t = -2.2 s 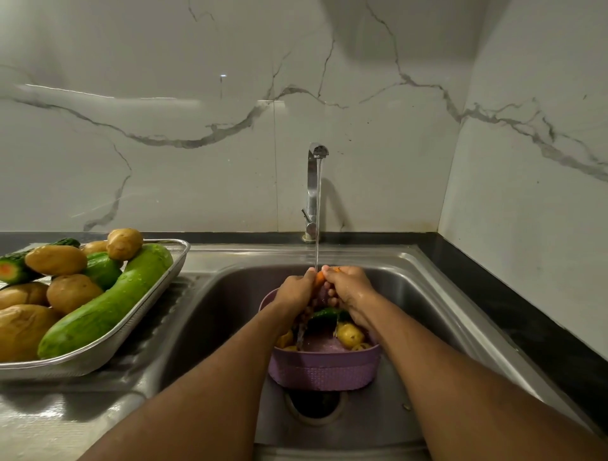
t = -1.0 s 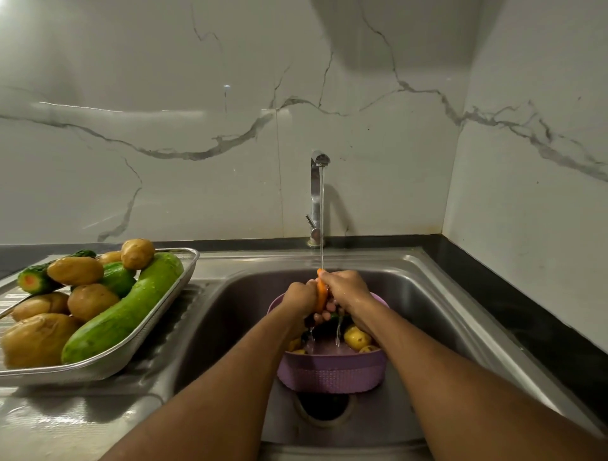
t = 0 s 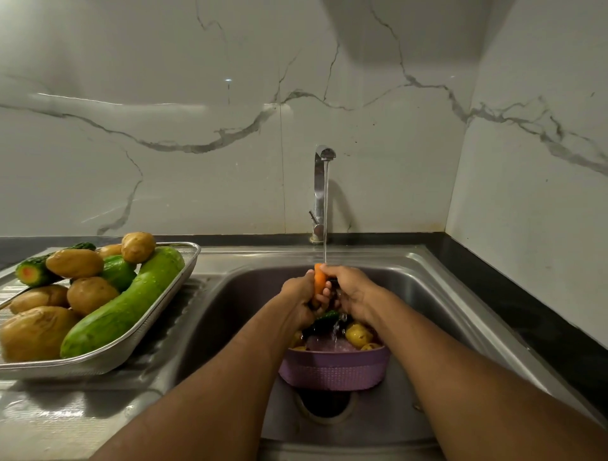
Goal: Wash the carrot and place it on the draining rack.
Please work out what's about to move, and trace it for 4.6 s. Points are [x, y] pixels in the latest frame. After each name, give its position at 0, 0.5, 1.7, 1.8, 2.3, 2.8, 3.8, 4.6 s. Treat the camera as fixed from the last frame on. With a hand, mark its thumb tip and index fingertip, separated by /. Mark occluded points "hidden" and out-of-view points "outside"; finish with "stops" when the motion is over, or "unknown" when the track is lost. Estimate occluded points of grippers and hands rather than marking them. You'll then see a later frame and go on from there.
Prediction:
orange carrot: [320, 281] [335, 299] [330, 307] [330, 308] [333, 302] [335, 297] [328, 297] [333, 287]
left hand: [315, 270]/[330, 286] [324, 269]/[328, 280] [323, 301]/[334, 299] [321, 303]/[330, 299] [315, 269]/[324, 273] [325, 266]/[334, 282] [310, 273]/[308, 291] [312, 273]/[314, 293]
right hand: [321, 266]/[316, 281] [331, 262]/[324, 287] [324, 286]/[322, 302] [322, 292]/[316, 302] [325, 261]/[323, 289] [335, 277]/[326, 295] [337, 273]/[343, 299] [352, 260]/[353, 289]

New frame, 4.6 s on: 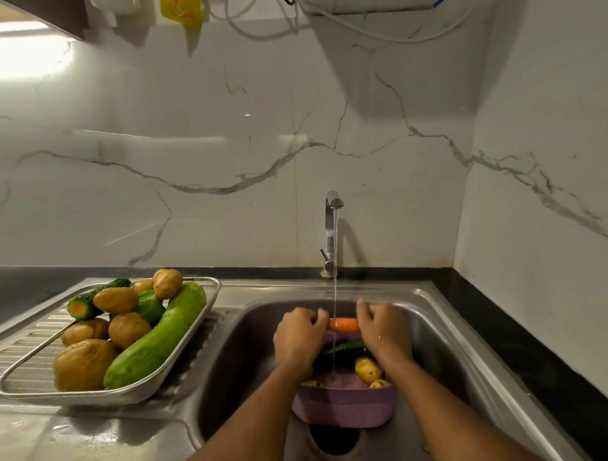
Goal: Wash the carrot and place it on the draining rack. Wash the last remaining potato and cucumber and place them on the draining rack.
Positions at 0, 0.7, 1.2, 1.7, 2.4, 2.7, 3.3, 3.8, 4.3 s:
orange carrot: [342, 325] [352, 329] [250, 273] [45, 348] [43, 359] stops
left hand: [323, 311]/[324, 330] [356, 331]/[363, 312] [257, 277]/[252, 271] [44, 347]/[43, 332] [52, 332]/[46, 321] [198, 291]/[196, 290] [327, 378]/[316, 366] [325, 381]/[320, 377] [329, 382]/[326, 382]
right hand: [360, 299]/[361, 327] [360, 300]/[357, 325] [356, 306]/[351, 327] [348, 328]/[348, 337] [348, 336]/[347, 340] [344, 337]/[343, 343] [347, 349]/[350, 358] [364, 389]/[363, 377] [358, 385]/[358, 376]

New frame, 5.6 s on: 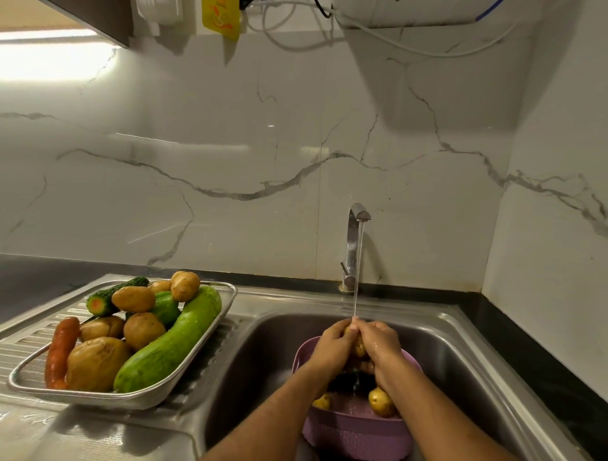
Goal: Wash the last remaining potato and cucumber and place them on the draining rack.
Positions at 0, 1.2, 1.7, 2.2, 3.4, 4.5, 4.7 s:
small yellow potato: [359, 346] [354, 335] [346, 337] [347, 339] [351, 340] [356, 332] [356, 333]
left hand: [352, 328]/[357, 320] [345, 318]/[351, 325] [333, 319]/[339, 328] [344, 328]/[346, 330] [332, 321]/[347, 338] [358, 322]/[357, 311] [357, 324]/[359, 315]
right hand: [354, 319]/[356, 328] [356, 321]/[351, 324] [343, 327]/[340, 322] [351, 327]/[347, 327] [348, 326]/[349, 326] [360, 324]/[361, 321] [361, 327]/[354, 323]

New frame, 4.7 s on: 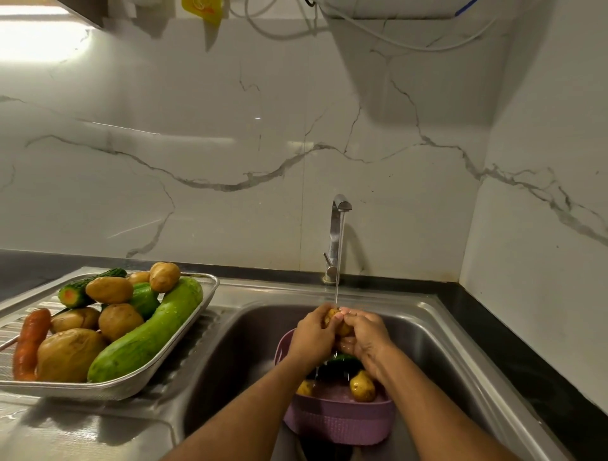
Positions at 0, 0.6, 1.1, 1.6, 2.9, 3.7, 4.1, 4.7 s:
left hand: [339, 313]/[341, 304] [330, 309]/[330, 302] [321, 302]/[330, 301] [341, 300]/[346, 315] [332, 303]/[340, 319] unknown
right hand: [343, 316]/[336, 312] [339, 310]/[337, 301] [331, 303]/[333, 319] [357, 308]/[342, 327] [365, 295]/[355, 321] [344, 299]/[334, 307] [319, 322]/[336, 302] [348, 293]/[337, 313]

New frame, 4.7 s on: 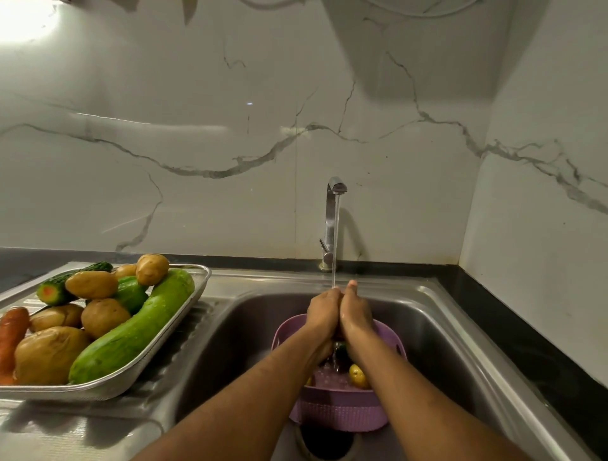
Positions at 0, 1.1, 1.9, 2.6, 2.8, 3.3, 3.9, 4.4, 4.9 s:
small yellow potato: hidden hidden hidden [327, 311] [331, 314] [328, 321] stops
left hand: [339, 292]/[352, 299] [316, 283]/[334, 297] [328, 295]/[337, 299] [324, 322]/[331, 310] [335, 317]/[342, 311] [327, 326]/[330, 308] [327, 332]/[334, 317] [320, 333]/[329, 316] [318, 303]/[328, 310]
right hand: [344, 279]/[333, 300] [329, 285]/[321, 292] [342, 276]/[329, 295] [328, 307]/[322, 302] [336, 294]/[333, 300] [326, 307]/[328, 303] [325, 311]/[329, 314] [330, 318]/[331, 314] [319, 316]/[325, 313]

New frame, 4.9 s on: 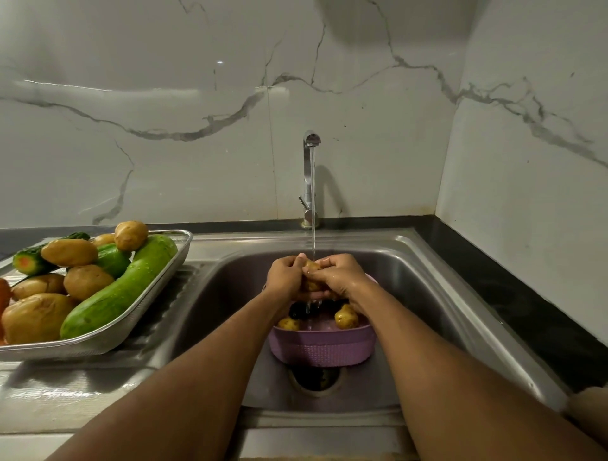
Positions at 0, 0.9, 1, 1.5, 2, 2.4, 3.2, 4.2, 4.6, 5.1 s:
small yellow potato: [312, 276] [311, 266] [310, 265] [313, 261] [311, 263] [310, 262] [312, 260] [314, 257] [313, 254] [307, 265]
left hand: [302, 257]/[311, 263] [306, 263]/[307, 255] [304, 262]/[304, 254] [312, 257]/[309, 254] [303, 268]/[313, 269] [303, 265]/[307, 259] [310, 260]/[317, 260] [310, 255]/[313, 248] [304, 256]/[304, 246] [296, 249]/[305, 255]
right hand: [303, 268]/[309, 266] [318, 260]/[318, 252] [321, 259]/[318, 251] [323, 246]/[319, 244] [308, 260]/[316, 245] [314, 254]/[317, 241] [321, 245]/[315, 252] [322, 236]/[317, 249] [315, 247]/[319, 246] [315, 256]/[308, 253]

